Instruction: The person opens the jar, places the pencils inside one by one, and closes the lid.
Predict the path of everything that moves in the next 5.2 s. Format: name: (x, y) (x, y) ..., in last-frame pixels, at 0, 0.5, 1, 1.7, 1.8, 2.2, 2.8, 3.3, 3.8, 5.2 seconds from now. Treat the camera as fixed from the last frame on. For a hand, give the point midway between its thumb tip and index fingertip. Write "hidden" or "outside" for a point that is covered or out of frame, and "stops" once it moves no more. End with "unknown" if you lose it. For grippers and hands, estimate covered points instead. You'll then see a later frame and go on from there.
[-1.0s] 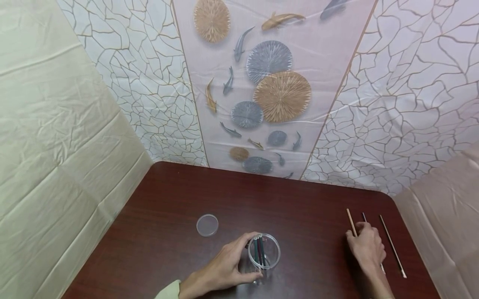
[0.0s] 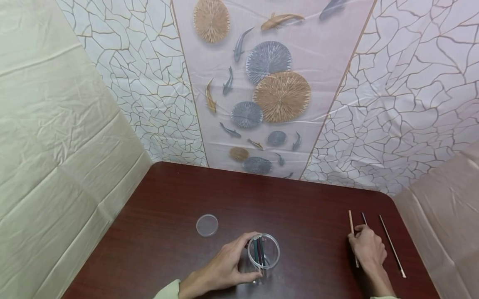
yellow pencil: (353, 238) (354, 238) (354, 234) (349, 219) (348, 216) (343, 210) (337, 210) (322, 214) (309, 218) (277, 231)
right hand: (356, 229) (355, 230) (354, 227) (351, 213) (350, 211) (348, 205) (341, 207) (325, 213) (310, 217) (282, 233)

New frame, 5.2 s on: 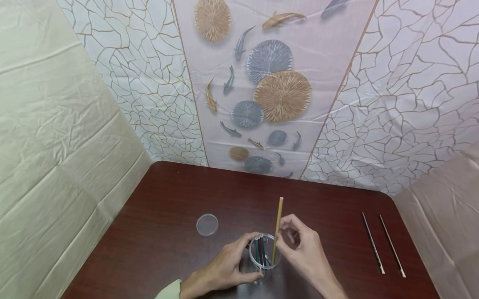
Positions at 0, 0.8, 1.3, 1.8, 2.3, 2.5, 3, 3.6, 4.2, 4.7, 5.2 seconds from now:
yellow pencil: (278, 231) (263, 251) stops
dark blue striped pencil: (373, 243) (373, 243) (373, 243) (373, 243) (373, 243) (373, 243) (373, 242) (370, 242) (370, 235) (361, 224) (350, 214)
right hand: (282, 232) (287, 226) (313, 212) (342, 208) (364, 218) (371, 223) (374, 233) (373, 234) (371, 229) (364, 217) (354, 207)

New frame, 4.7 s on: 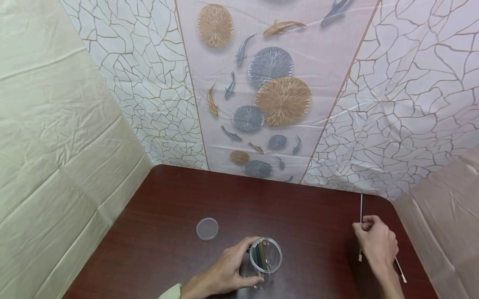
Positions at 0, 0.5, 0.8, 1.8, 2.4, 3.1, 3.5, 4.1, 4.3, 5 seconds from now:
dark blue striped pencil: (361, 228) (350, 217) (344, 215) (314, 221) (295, 223) (280, 225) (276, 232) (259, 255) (259, 255) hidden
right hand: (364, 221) (353, 211) (348, 210) (317, 218) (298, 222) (284, 224) (280, 232) (278, 230) (278, 232) (259, 246)

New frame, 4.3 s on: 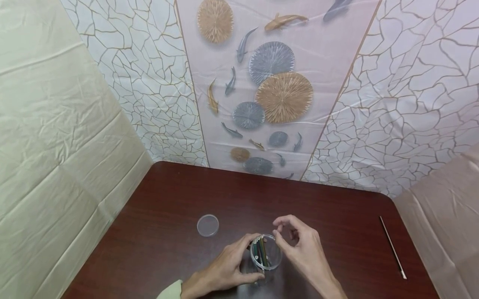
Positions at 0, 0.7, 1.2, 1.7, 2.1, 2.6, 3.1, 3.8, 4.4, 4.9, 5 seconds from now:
black striped pencil: (393, 247) (393, 247) (393, 247) (393, 247) (393, 247) (393, 247) (393, 247) (394, 248) (393, 247) (390, 238) (390, 235)
right hand: (279, 229) (260, 243) (266, 239) (298, 221) (338, 206) (373, 214) (387, 228) (390, 235) (392, 236) (391, 227) (390, 224)

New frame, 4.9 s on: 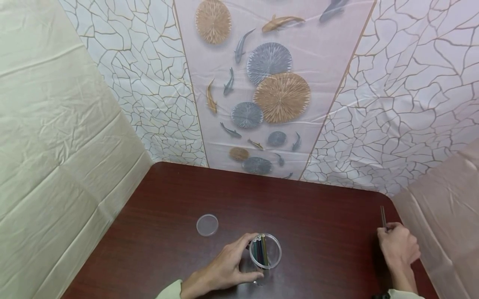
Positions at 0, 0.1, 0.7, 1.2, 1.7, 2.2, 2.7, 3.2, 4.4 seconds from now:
black striped pencil: (386, 236) (386, 232) (379, 208) (366, 200) (348, 202) (326, 211) (303, 221) (289, 226) (262, 253)
right hand: (389, 226) (388, 223) (384, 201) (372, 194) (355, 199) (332, 206) (308, 217) (293, 222) (281, 228)

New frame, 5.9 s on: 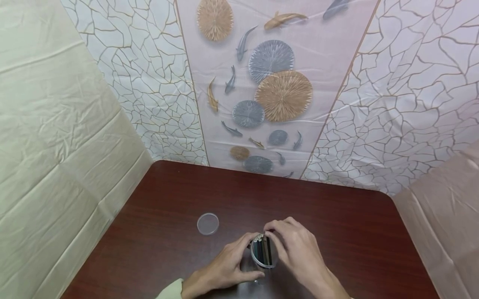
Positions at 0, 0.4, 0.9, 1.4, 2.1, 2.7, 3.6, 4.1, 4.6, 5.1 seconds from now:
left hand: (268, 253) (268, 253) (269, 253) (269, 253) (268, 253) (268, 253) (268, 253) (264, 251) (244, 232) (224, 219)
right hand: (271, 231) (268, 238) (270, 235) (264, 239) (265, 237) (272, 247) (272, 242) (269, 249) (268, 253) (267, 253)

